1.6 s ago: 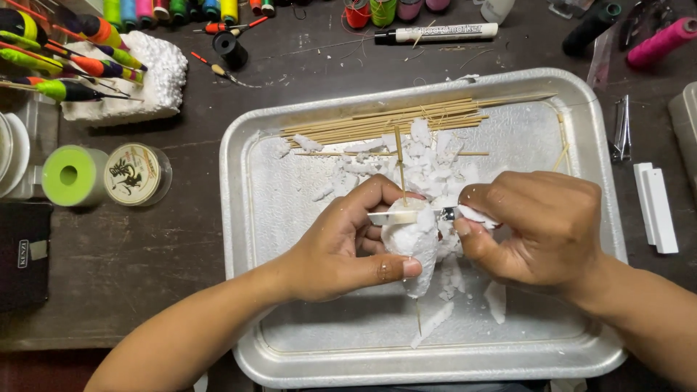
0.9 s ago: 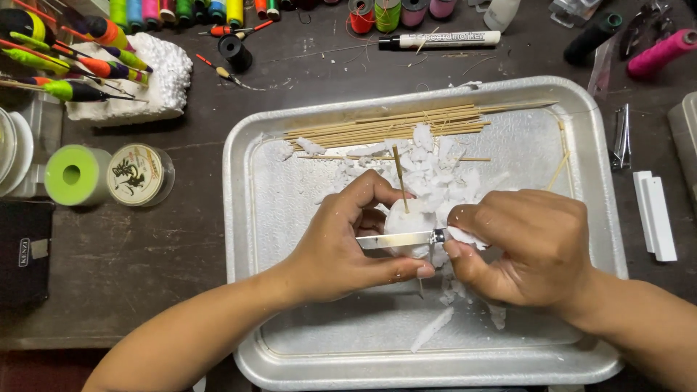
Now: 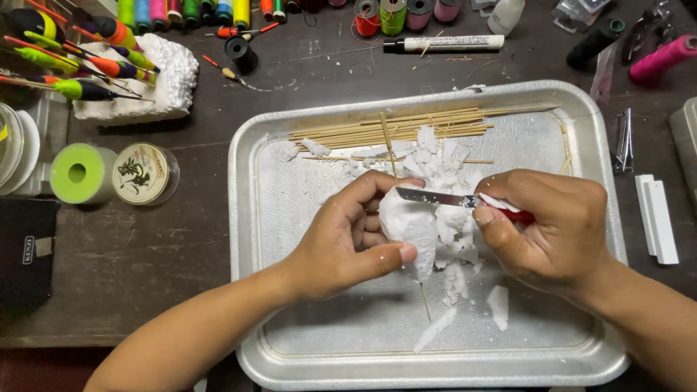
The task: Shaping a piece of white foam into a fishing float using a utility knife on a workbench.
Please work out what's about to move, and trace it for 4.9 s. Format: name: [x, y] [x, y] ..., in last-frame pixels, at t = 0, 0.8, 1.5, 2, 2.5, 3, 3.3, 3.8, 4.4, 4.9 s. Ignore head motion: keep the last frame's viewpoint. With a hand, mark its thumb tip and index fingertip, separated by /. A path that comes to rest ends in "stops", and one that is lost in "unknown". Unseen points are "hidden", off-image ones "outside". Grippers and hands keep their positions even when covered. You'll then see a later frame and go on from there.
white foam float on a bamboo skewer: [411, 226] [410, 235] [413, 245] [407, 237] [410, 232] [409, 234] [408, 238] [408, 245] [411, 251] [405, 242]
red-handled utility knife: [470, 201] [444, 226] [455, 225] [467, 215] [440, 233] [445, 239] [453, 232] [455, 228] [453, 233] [465, 210]
left hand: [413, 251]/[417, 198] [416, 250]/[416, 212] [417, 265]/[417, 227] [408, 256]/[432, 199] [425, 264]/[420, 204] [422, 269]/[406, 220] [422, 273]/[408, 226] [421, 275]/[409, 229] [421, 290]/[421, 234] [413, 274]/[411, 226]
right hand: [484, 209]/[487, 207] [462, 229]/[469, 218] [469, 228]/[477, 219] [484, 221]/[481, 212] [455, 237]/[462, 224] [458, 241]/[468, 231] [466, 237]/[476, 225] [466, 232]/[474, 220] [464, 240]/[471, 224] [478, 215]/[482, 210]

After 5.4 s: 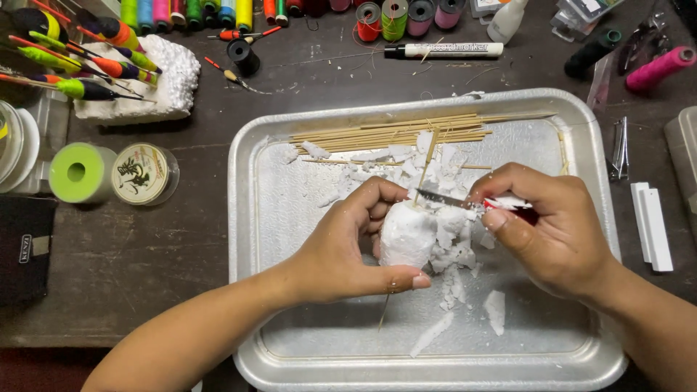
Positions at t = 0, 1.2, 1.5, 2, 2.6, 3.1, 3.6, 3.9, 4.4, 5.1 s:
red-handled utility knife: [479, 205] [452, 232] [466, 212] [445, 227] [442, 234] [453, 230] [443, 235] [464, 210] [449, 231] [444, 243]
left hand: [423, 284]/[410, 208] [429, 292]/[416, 249] [421, 271]/[433, 208] [410, 246]/[425, 191] [418, 261]/[424, 216] [419, 266]/[425, 219] [423, 273]/[432, 221] [412, 257]/[417, 205] [410, 262]/[406, 223] [416, 278]/[408, 235]
right hand: [490, 212]/[475, 206] [465, 235]/[469, 232] [477, 219]/[480, 220] [459, 234]/[465, 219] [457, 240]/[467, 226] [468, 233]/[480, 220] [460, 244]/[469, 228] [479, 221]/[483, 217] [464, 243]/[471, 226] [461, 254]/[468, 232]

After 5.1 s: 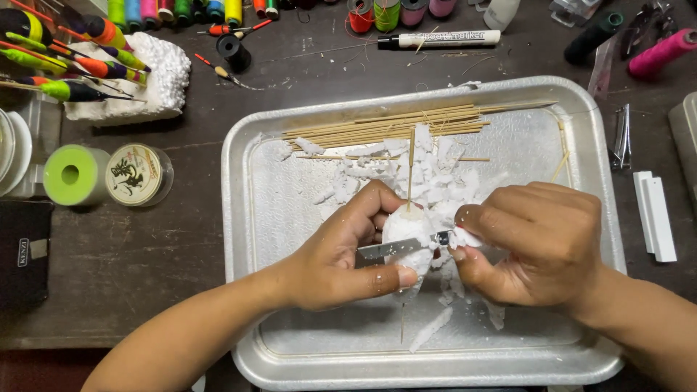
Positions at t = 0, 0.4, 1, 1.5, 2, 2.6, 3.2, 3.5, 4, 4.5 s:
white foam float on a bamboo skewer: [407, 243] [411, 248] [405, 228] [402, 231] [408, 238] [393, 218] [380, 184] [407, 201] [432, 187] [447, 184]
red-handled utility knife: [440, 238] [442, 237] [451, 228] [449, 231] [442, 235] [479, 183] [485, 196] [469, 203] [477, 182] [486, 180]
left hand: [411, 275]/[404, 231] [414, 282]/[405, 235] [399, 254]/[422, 194] [408, 261]/[423, 205] [415, 274]/[430, 215] [394, 238]/[400, 197] [364, 184]/[377, 144] [406, 231]/[375, 175] [337, 160]/[367, 204] [375, 183]/[360, 193]
right hand: [457, 249]/[466, 227] [459, 247]/[464, 227] [465, 237]/[471, 223] [464, 242]/[475, 221] [459, 243]/[470, 224] [490, 189]/[487, 203] [458, 222]/[458, 219] [427, 255]/[438, 193] [454, 228]/[475, 227] [465, 231]/[438, 211]

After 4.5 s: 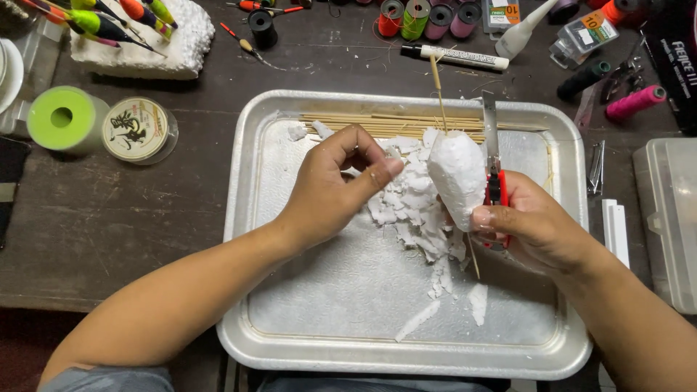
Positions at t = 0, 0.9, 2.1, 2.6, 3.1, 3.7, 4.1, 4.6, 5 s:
white foam float on a bamboo skewer: [457, 176] [446, 190] [407, 188] [402, 192] [378, 195] [394, 188] [398, 184] [406, 187] [409, 180]
red-handled utility knife: [493, 176] [479, 189] [507, 173] [498, 194] [498, 193] [518, 191] [511, 185] [475, 191] [461, 189]
left hand: [398, 163]/[380, 172] [413, 192]/[418, 166] [401, 186]/[386, 160] [417, 220]/[403, 171] [419, 233]/[404, 201] [403, 207]/[412, 166] [398, 175]/[413, 161] [404, 182]/[403, 162] [397, 182]/[403, 160]
right hand: [472, 218]/[442, 203] [458, 227]/[437, 225] [474, 183]/[459, 204] [458, 205]/[460, 209] [463, 202]/[448, 203] [484, 194]/[461, 192] [478, 190]/[462, 190] [479, 194]/[462, 209] [469, 202]/[470, 189]

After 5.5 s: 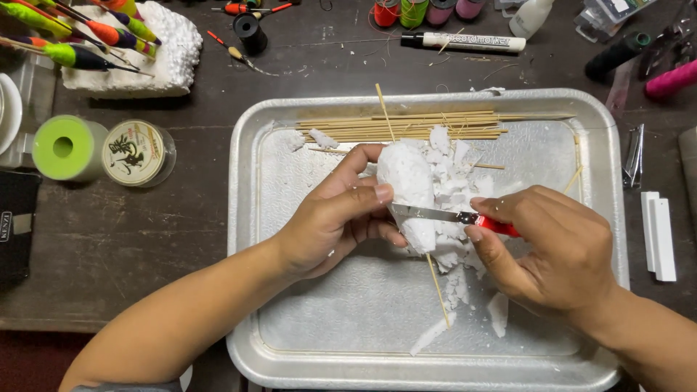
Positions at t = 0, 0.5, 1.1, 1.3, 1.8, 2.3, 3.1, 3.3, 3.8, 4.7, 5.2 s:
white foam float on a bamboo skewer: [407, 194] [420, 213] [427, 227] [428, 231] [425, 235] [423, 233] [420, 220] [419, 219] [426, 232] [435, 249] [428, 242]
red-handled utility knife: [466, 218] [462, 229] [466, 232] [472, 229] [482, 217] [489, 201] [464, 234] [474, 228] [472, 237] [470, 234] [484, 211]
left hand: [390, 192]/[397, 167] [406, 211]/[409, 179] [406, 221]/[415, 196] [408, 229]/[419, 200] [408, 231]/[418, 201] [403, 230]/[415, 197] [405, 216]/[417, 185] [402, 216]/[412, 187] [411, 231]/[422, 197] [422, 253]/[430, 216] [416, 245]/[427, 197]
right hand: [474, 231]/[488, 221] [472, 238]/[479, 222] [476, 238]/[482, 224] [485, 238]/[488, 221] [492, 224]/[498, 211] [497, 211]/[502, 202] [479, 244]/[488, 230] [486, 235]/[496, 224] [484, 243]/[493, 233] [484, 242]/[497, 233] [497, 221]/[499, 213]

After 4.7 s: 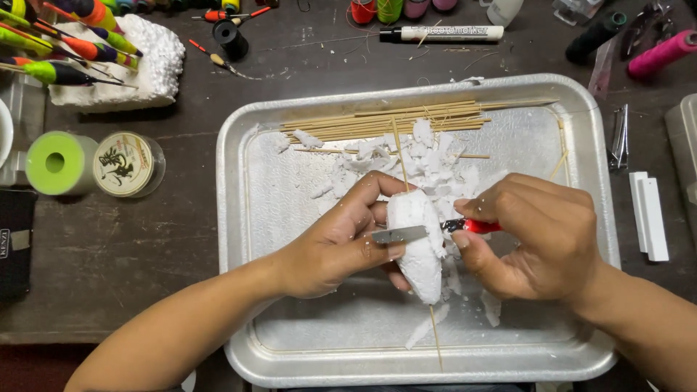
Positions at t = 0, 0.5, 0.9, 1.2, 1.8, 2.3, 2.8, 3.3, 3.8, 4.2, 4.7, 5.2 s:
white foam float on a bamboo skewer: [416, 243] [410, 236] [411, 230] [409, 218] [403, 215] [407, 225] [405, 223] [407, 232] [408, 234] [408, 223] [408, 214] [404, 218]
red-handled utility knife: [450, 225] [466, 202] [460, 197] [446, 230] [456, 222] [457, 215] [450, 230] [456, 225] [461, 212] [465, 189] [449, 225] [453, 229]
left hand: [403, 247]/[411, 210] [397, 240]/[408, 192] [394, 239]/[418, 179] [393, 229]/[395, 181] [390, 234]/[382, 188] [398, 246]/[385, 197] [392, 244]/[386, 196] [396, 253]/[390, 200] [397, 255]/[389, 204] [397, 241]/[395, 185] [400, 246]/[398, 188] [405, 251]/[388, 196]
right hand: [462, 232]/[478, 223] [478, 211]/[482, 204] [472, 204]/[472, 200] [457, 238]/[471, 226] [466, 228]/[483, 222] [472, 224]/[486, 209] [466, 239]/[476, 221] [470, 232]/[482, 218] [476, 218]/[486, 205] [477, 195]/[474, 200] [463, 233]/[472, 220] [463, 238]/[477, 225]

